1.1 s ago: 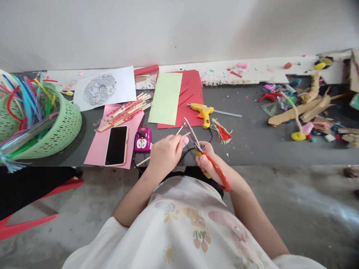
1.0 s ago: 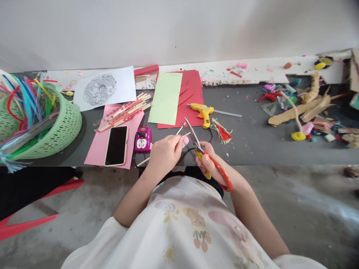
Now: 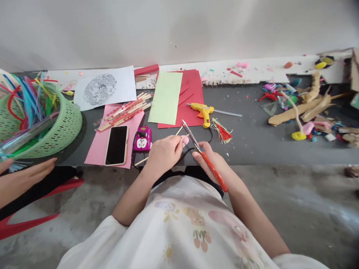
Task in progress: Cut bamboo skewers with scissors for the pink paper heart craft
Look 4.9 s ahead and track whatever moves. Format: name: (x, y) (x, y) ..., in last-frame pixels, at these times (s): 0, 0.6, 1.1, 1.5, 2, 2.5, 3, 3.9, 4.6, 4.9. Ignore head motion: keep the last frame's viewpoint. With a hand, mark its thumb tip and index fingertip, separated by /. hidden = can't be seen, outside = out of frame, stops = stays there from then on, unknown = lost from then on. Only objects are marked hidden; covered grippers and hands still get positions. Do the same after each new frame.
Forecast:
scissors with red and yellow handles: (202, 153) (200, 155) (202, 150) (203, 143) (199, 140) (195, 141) stops
long bamboo skewer: (162, 151) (160, 152) (164, 141) (167, 125) (164, 121) (157, 127) stops
left hand: (182, 141)/(182, 145) (181, 142)/(182, 144) (186, 145)/(188, 138) (200, 158)/(195, 152) (209, 166)/(193, 138) (212, 171)/(192, 138) (212, 169)/(193, 139) (209, 166)/(191, 137) (209, 166)/(192, 137) (211, 168)/(195, 137)
right hand: (194, 152)/(195, 148) (189, 158)/(194, 150) (193, 151)/(197, 145) (194, 141)/(195, 137) (190, 140)/(194, 135) (187, 143)/(189, 137) (186, 141)/(187, 138) stops

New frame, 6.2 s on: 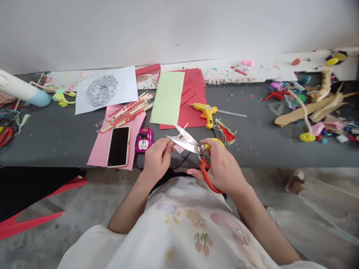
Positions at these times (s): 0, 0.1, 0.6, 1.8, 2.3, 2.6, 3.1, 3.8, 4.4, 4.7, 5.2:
scissors with red and yellow handles: (200, 153) (200, 153) (200, 154) (201, 154) (201, 154) (200, 154) (202, 156) (215, 158) stops
long bamboo skewer: (171, 143) (171, 144) (173, 143) (173, 143) (173, 143) (173, 144) (170, 149) (177, 147) (175, 151) stops
left hand: (171, 144)/(174, 150) (172, 145)/(175, 149) (173, 145)/(176, 145) (173, 145)/(177, 145) (173, 146)/(176, 144) (173, 146)/(176, 144) (175, 147)/(178, 146) (195, 144)/(193, 146) stops
right hand: (188, 169)/(200, 143) (189, 168)/(200, 144) (193, 161)/(199, 147) (192, 162)/(199, 148) (193, 162)/(199, 148) (192, 163)/(198, 147) (193, 162)/(197, 150) (209, 160)/(206, 152) (208, 164)/(207, 153) (208, 163)/(207, 154) (208, 161)/(205, 156)

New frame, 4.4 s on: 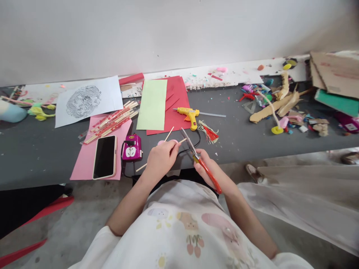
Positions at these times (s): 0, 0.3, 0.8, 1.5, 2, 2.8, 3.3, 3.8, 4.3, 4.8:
scissors with red and yellow handles: (198, 158) (197, 159) (197, 158) (198, 160) (194, 149) (183, 153) (183, 150) (183, 150) (185, 148) (187, 150)
long bamboo skewer: (162, 155) (160, 155) (160, 155) (160, 156) (156, 140) (144, 146) (145, 144) (146, 144) (147, 143) (148, 148)
left hand: (179, 145)/(178, 149) (179, 145)/(177, 150) (180, 146)/(178, 148) (179, 147)/(177, 149) (195, 164)/(187, 152) (201, 186)/(189, 149) (201, 180)/(185, 147) (201, 180)/(186, 148) unknown

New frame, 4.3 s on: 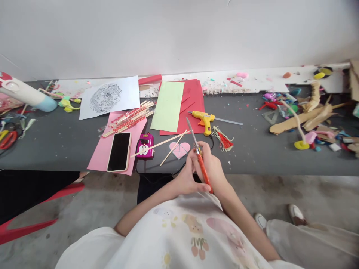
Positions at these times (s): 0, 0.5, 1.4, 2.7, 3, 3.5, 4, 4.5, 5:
scissors with red and yellow handles: (199, 152) (200, 155) (195, 158) hidden (202, 162) stops
long bamboo skewer: (160, 143) (164, 148) (159, 156) (178, 142) (179, 147) (179, 154) (178, 154) (163, 159) (163, 161)
right hand: (194, 155)/(195, 146) (196, 156)/(198, 149) (191, 160)/(190, 152) unknown

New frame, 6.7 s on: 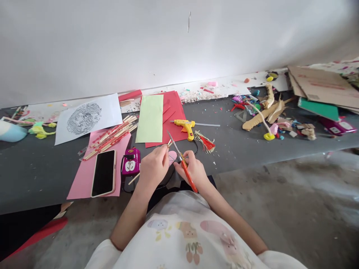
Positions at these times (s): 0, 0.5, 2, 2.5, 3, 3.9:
scissors with red and yellow handles: (183, 161) (187, 163) (190, 169) stops
long bamboo skewer: (151, 163) (152, 167) (152, 170) stops
left hand: (166, 152)/(168, 149) (168, 156)/(170, 153) (173, 162)/(172, 162) (171, 162)/(171, 162) stops
right hand: (178, 165)/(182, 158) (180, 166)/(188, 171) (182, 171)/(192, 179) stops

